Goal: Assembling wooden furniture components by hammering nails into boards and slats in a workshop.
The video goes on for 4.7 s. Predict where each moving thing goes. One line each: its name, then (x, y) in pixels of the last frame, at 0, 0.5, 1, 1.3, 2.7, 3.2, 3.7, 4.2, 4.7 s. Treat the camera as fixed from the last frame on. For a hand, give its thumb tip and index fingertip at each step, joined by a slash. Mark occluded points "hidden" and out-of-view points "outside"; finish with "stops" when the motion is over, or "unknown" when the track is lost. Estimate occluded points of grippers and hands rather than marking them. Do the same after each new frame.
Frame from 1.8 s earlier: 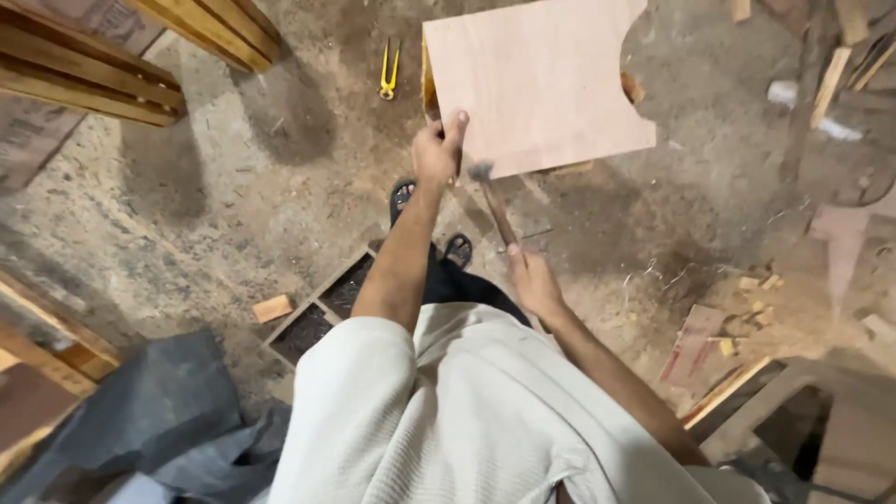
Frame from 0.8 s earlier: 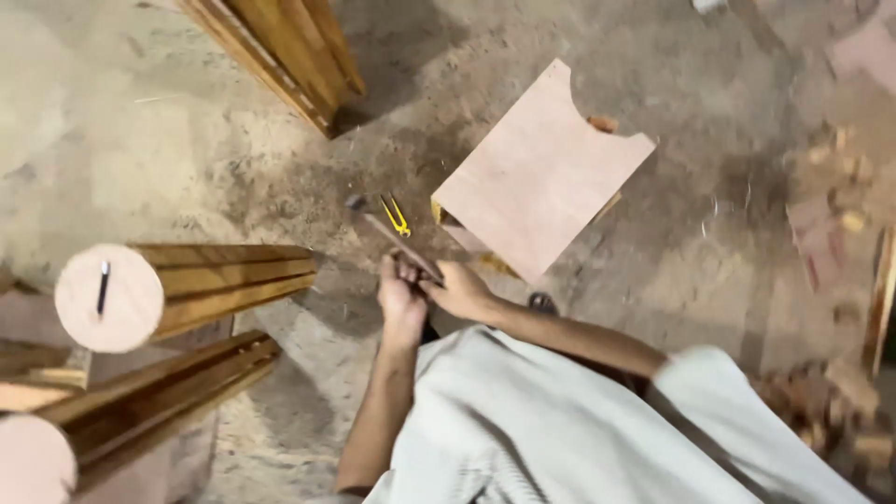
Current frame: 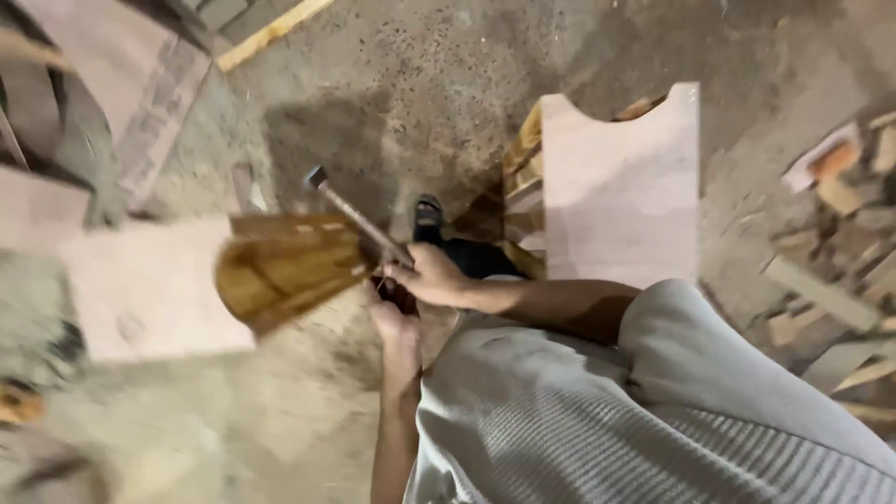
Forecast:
hammer with wooden handle: (361, 221) (515, 131) (446, 319) (409, 289) (486, 301) (484, 303) (481, 305) (485, 290) (515, 286)
bunch of small dark nails: (391, 291) hidden hidden hidden (522, 207) (530, 224) hidden hidden hidden
thin steel nail: hidden hidden (564, 233) (586, 240) stops
left hand: (366, 291)/(385, 278) (461, 135)/(468, 138) (535, 244)/(541, 248) (561, 245)/(569, 248) (524, 235)/(533, 224) (531, 245)/(535, 243) (544, 220)/(533, 237) (553, 227)/(523, 238) (541, 229)/(537, 235)
right hand: (388, 274)/(392, 272) (469, 150)/(466, 160) (417, 293)/(410, 285) (384, 277)/(376, 267) (534, 313)/(520, 314) unknown

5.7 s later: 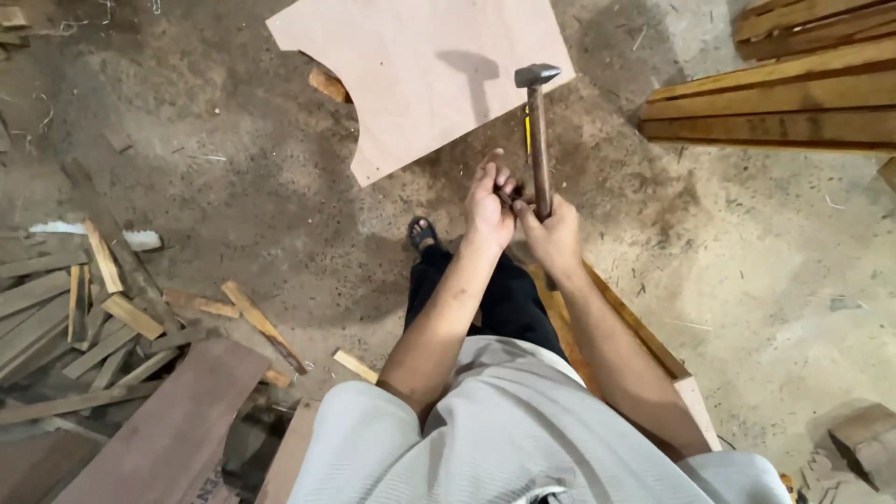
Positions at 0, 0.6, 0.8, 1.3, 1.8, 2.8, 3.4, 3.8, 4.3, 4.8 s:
hammer with wooden handle: (539, 157) (554, 117) (543, 151) (605, 190) (533, 152) (488, 170) (463, 190) (456, 204) (511, 91) (511, 91)
bunch of small dark nails: (504, 193) (482, 137) (473, 117) (461, 109) (443, 103) hidden hidden hidden hidden hidden
thin steel nail: hidden hidden hidden hidden hidden (454, 196) (411, 150) (408, 144) (405, 136) (405, 136)
left hand: (490, 163)/(501, 152) (496, 146)/(505, 133) (490, 107)/(494, 95) (483, 105)/(489, 96) (457, 101)/(461, 106) (452, 206)/(462, 199) (413, 149)/(411, 141) (413, 153)/(413, 145) (408, 173)/(353, 113) (407, 169)/(355, 124)
right hand: (519, 204)/(523, 204) (534, 160)/(533, 172) (549, 192)/(537, 208) (602, 230)/(567, 238) (544, 189)/(536, 221) (467, 214)/(471, 218) (484, 227)/(478, 236) (479, 237)/(486, 246) (451, 171)/(460, 145) (418, 162)/(423, 127)

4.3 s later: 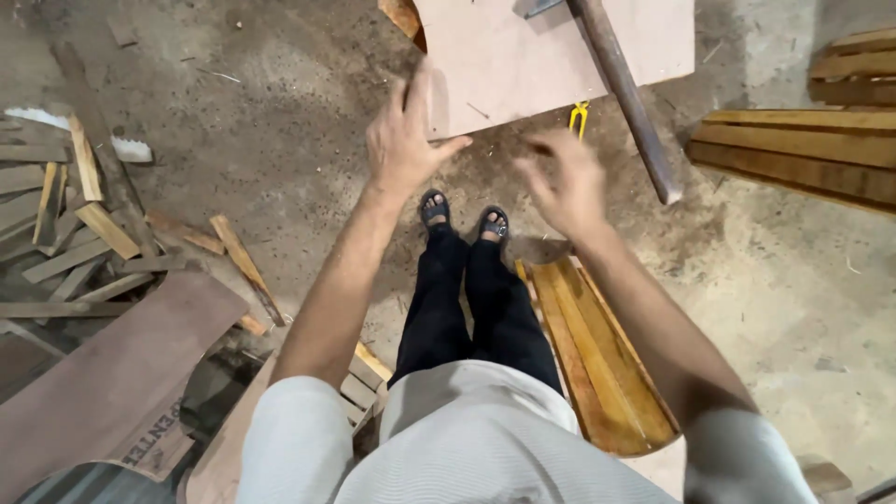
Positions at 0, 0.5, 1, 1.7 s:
left hand: (465, 147)/(423, 62) (463, 142)/(418, 75) (463, 146)/(416, 76) (469, 113)/(482, 146)
right hand: (521, 157)/(541, 129) (477, 136)/(491, 97) (485, 133)/(497, 103) (505, 141)/(520, 111)

